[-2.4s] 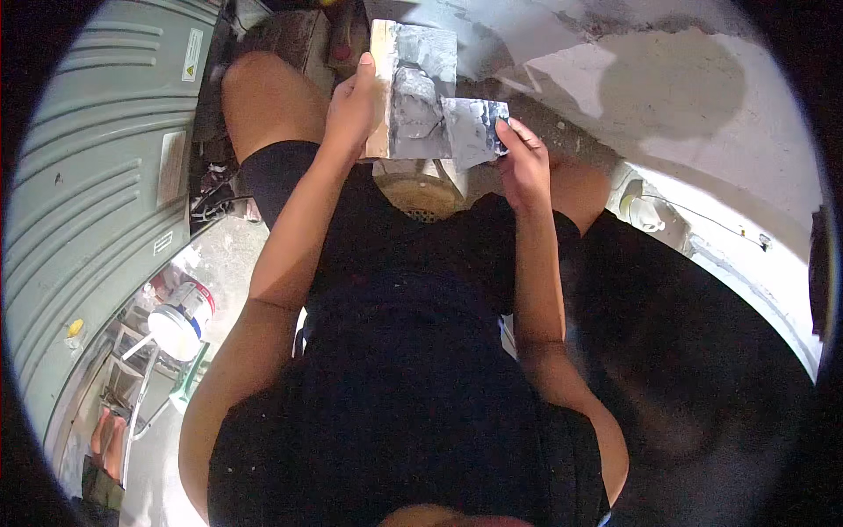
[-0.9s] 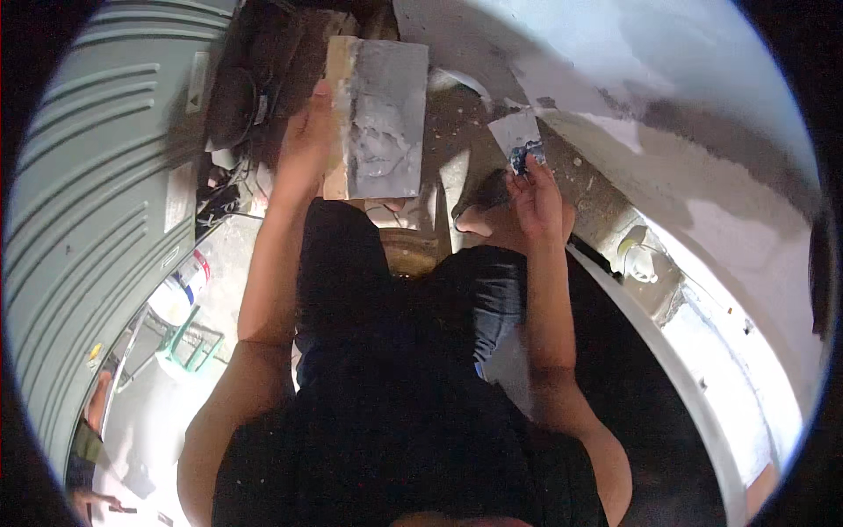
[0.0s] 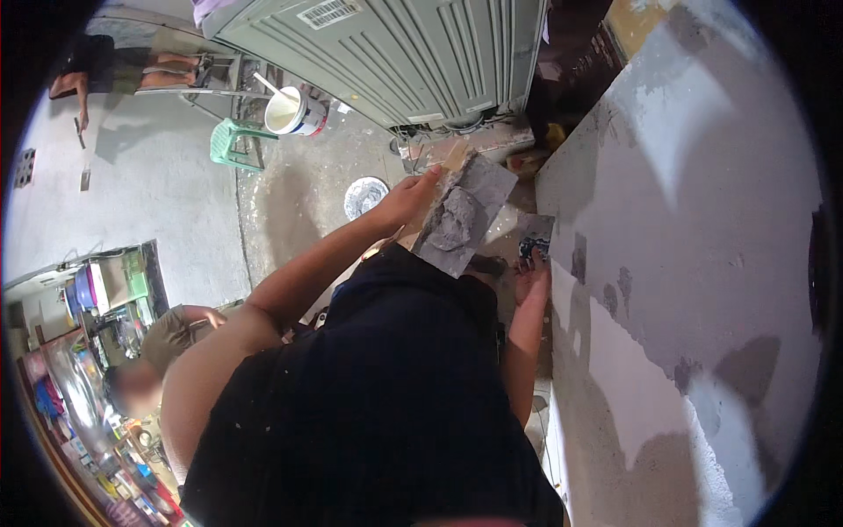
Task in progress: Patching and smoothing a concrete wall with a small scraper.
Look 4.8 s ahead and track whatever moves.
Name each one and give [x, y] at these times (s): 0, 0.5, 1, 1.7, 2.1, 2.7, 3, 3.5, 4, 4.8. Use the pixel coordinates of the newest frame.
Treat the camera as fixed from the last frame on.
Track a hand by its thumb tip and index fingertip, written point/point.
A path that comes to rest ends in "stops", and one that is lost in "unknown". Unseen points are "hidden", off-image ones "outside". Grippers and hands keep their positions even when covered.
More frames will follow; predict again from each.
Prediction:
wide wooden-handled plaster scraper: [461, 211] [387, 194] [351, 228] [383, 195] [390, 167] [415, 168] [410, 169] [429, 173] [446, 137] [445, 148]
small blue-handled metal scraper: [535, 238] [532, 235] [531, 210] [546, 249] [526, 301] [481, 336] [496, 315] [513, 269] [516, 260] [520, 245]
left hand: [436, 167]/[441, 191] [348, 163]/[370, 169] [305, 218]/[324, 219] [358, 164]/[364, 187] [387, 129]/[390, 143] [423, 135]/[420, 145] [408, 134]/[413, 144] [431, 139]/[433, 151] [451, 108]/[447, 113] [453, 117]/[444, 124]
right hand: [536, 249]/[536, 249] [536, 245]/[539, 243] [540, 222]/[541, 221] [545, 260]/[545, 262] [521, 313]/[522, 312] [483, 347]/[485, 344] [492, 327]/[493, 324] [505, 279]/[507, 281] [513, 278]/[515, 275] [513, 256]/[515, 254]

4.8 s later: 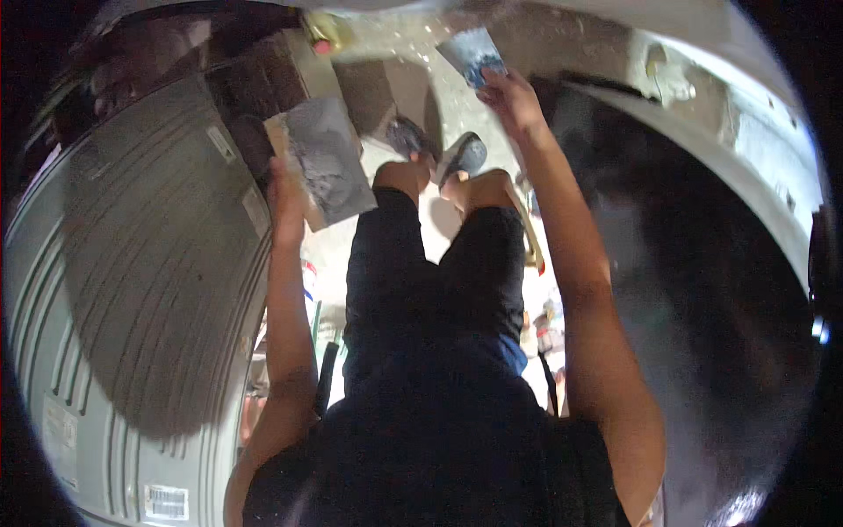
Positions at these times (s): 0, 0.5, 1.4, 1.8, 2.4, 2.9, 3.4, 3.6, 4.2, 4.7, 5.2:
wide wooden-handled plaster scraper: [320, 162] [333, 117] [331, 101] [315, 91] stops
small blue-handled metal scraper: [473, 58] [398, 49] [384, 46] [367, 42] [373, 29] [373, 19] [380, 43] [370, 36] [368, 28] [365, 30] [392, 36]
left hand: [271, 162]/[284, 164] [293, 119]/[301, 118] [291, 93]/[306, 91] [271, 96]/[275, 85] [277, 92]/[296, 80] [280, 88]/[297, 78] [281, 87]/[297, 75] [280, 89]/[294, 76] [278, 89]/[294, 76] [280, 87]/[296, 74] [274, 91]/[284, 76]
right hand: [489, 71]/[484, 67] [411, 55]/[410, 48] [397, 52]/[395, 51] [386, 42]/[382, 42] [396, 29]/[392, 32] [392, 16]/[387, 18] [389, 50]/[391, 49] [379, 42]/[380, 42] [376, 37]/[377, 35] [380, 29]/[377, 30] [402, 46]/[397, 34]

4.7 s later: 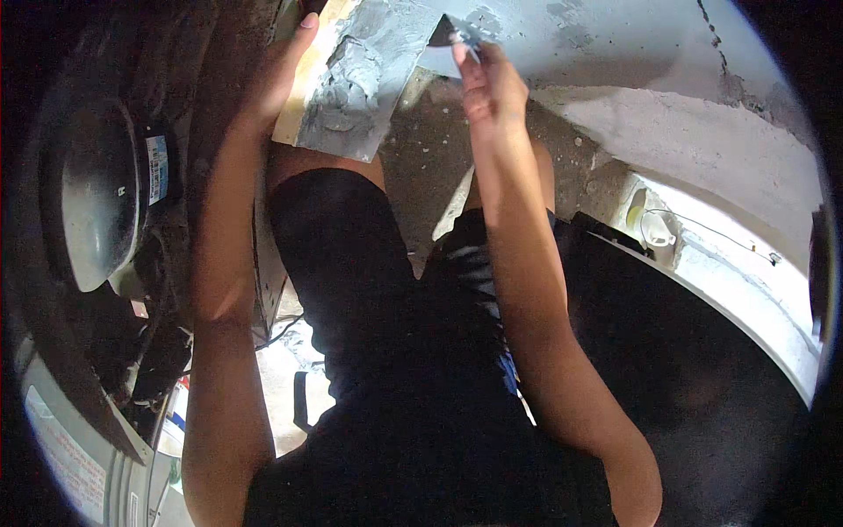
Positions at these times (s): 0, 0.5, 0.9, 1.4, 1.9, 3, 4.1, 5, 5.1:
wide wooden-handled plaster scraper: [353, 72] [348, 73] [321, 85] [317, 92] [337, 78] [334, 75] [437, 108] [432, 121] [431, 121]
small blue-handled metal scraper: [464, 37] [499, 61] [495, 49] [479, 40] [479, 41] [462, 76] [563, 112] [483, 121] [482, 125]
left hand: [308, 23]/[328, 35] [294, 23]/[312, 27] [227, 40]/[272, 33] [260, 27]/[251, 32] [267, 29]/[282, 35] [267, 39]/[296, 41] [416, 57]/[408, 96] [430, 82]/[411, 94] [431, 83]/[413, 100]
right hand: [485, 45]/[477, 46] [498, 82]/[512, 62] [469, 66]/[478, 54] [455, 59]/[452, 35] [457, 65]/[450, 41] [454, 99]/[445, 79] [573, 125]/[570, 133] [503, 135]/[507, 124] [503, 138]/[506, 128]

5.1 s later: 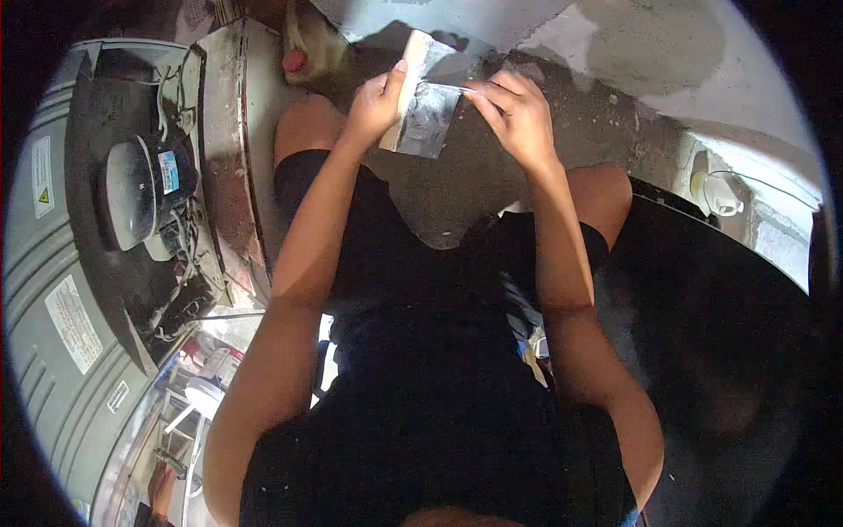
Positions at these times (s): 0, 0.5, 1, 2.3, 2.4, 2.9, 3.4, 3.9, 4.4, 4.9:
wide wooden-handled plaster scraper: [421, 99] [422, 102] [424, 97] [369, 78] [367, 78] [396, 90] [383, 75] [370, 76] [380, 82] [370, 78]
small blue-handled metal scraper: [450, 88] [445, 93] [481, 68] [475, 22] [480, 24] [479, 80] [500, 73] [477, 5] [464, 20] [468, 30]
left hand: [403, 65]/[404, 85] [402, 66]/[407, 87] [398, 62]/[404, 85] [330, 54]/[342, 76] [328, 54]/[344, 74] [360, 54]/[383, 72] [322, 48]/[353, 60] [313, 55]/[336, 63] stops
right hand: [476, 96]/[476, 85] [469, 107]/[466, 96] [490, 97]/[480, 81] [498, 35]/[492, 25] [501, 40]/[495, 29] [497, 70]/[486, 63] [519, 73]/[515, 71] [500, 12]/[498, 2] [476, 27]/[474, 21] [491, 39]/[483, 30]

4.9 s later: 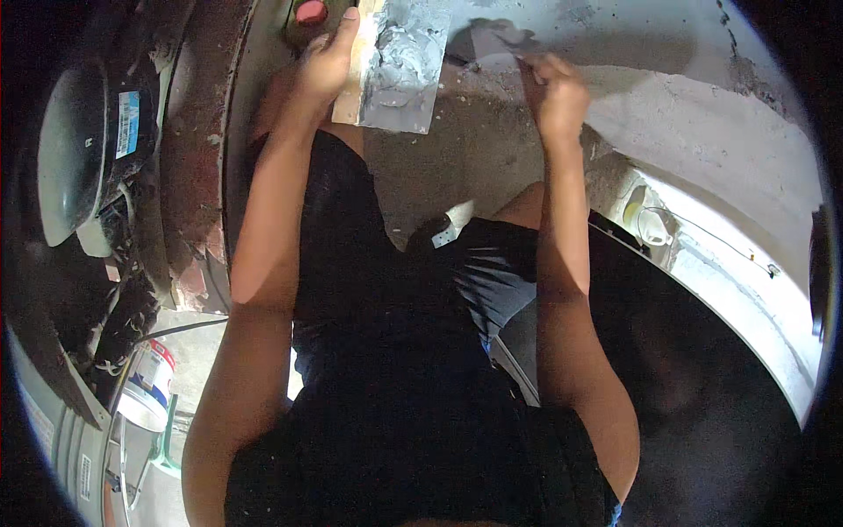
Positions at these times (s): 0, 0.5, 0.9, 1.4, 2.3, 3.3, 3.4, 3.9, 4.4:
wide wooden-handled plaster scraper: [393, 59] [388, 55] [388, 49] [375, 49] [383, 45] [384, 49] [377, 50] stops
small blue-handled metal scraper: [514, 49] [519, 44] [506, 29] [543, 78] [493, 42] [479, 62] [478, 63] [462, 72] [482, 41]
left hand: [353, 14]/[359, 29] [349, 7]/[359, 29] [349, 7]/[361, 23] [342, 12]/[338, 34] outside/[347, 8] [352, 4]/[355, 28] [340, 7]/[347, 32] stops
right hand: [531, 67]/[530, 55] [537, 64]/[539, 54] [523, 46]/[521, 35] [557, 88]/[559, 95] [491, 55]/[495, 57] [489, 81]/[479, 75] [495, 92]/[478, 73] [467, 86]/[470, 87] [484, 54]/[481, 56]

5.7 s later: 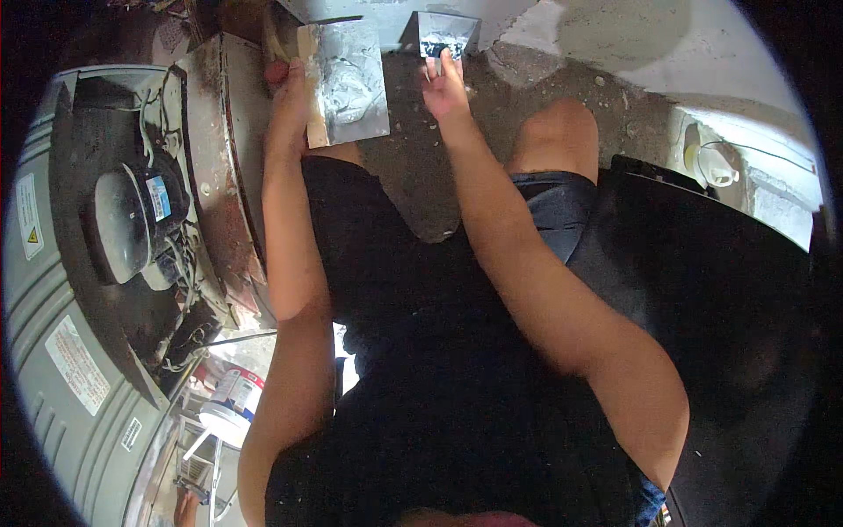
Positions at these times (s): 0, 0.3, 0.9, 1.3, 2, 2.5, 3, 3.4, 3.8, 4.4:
wide wooden-handled plaster scraper: [344, 82] [347, 83] [342, 87] [335, 98] [345, 101] [340, 101] [320, 102] [284, 119] [287, 96] [287, 104]
small blue-handled metal scraper: [445, 36] [443, 46] [445, 61] [446, 62] [454, 50] [453, 54] [441, 56] [433, 59] [414, 54] [430, 25]
left hand: [296, 60]/[319, 73] [300, 58]/[319, 72] [294, 62]/[317, 73] [286, 72]/[308, 81] [297, 74]/[322, 85] [291, 73]/[313, 81] [275, 80]/[289, 82] [253, 95]/[265, 97] [281, 91]/[291, 98] [275, 88]/[291, 107]
right hand: [446, 51]/[446, 50] [446, 59]/[448, 61] [447, 74]/[444, 73] [452, 75]/[449, 73] [455, 62]/[459, 67] [458, 65]/[456, 65] [448, 69]/[448, 69] [441, 75]/[446, 72] [426, 70]/[431, 64] [438, 42]/[436, 37]

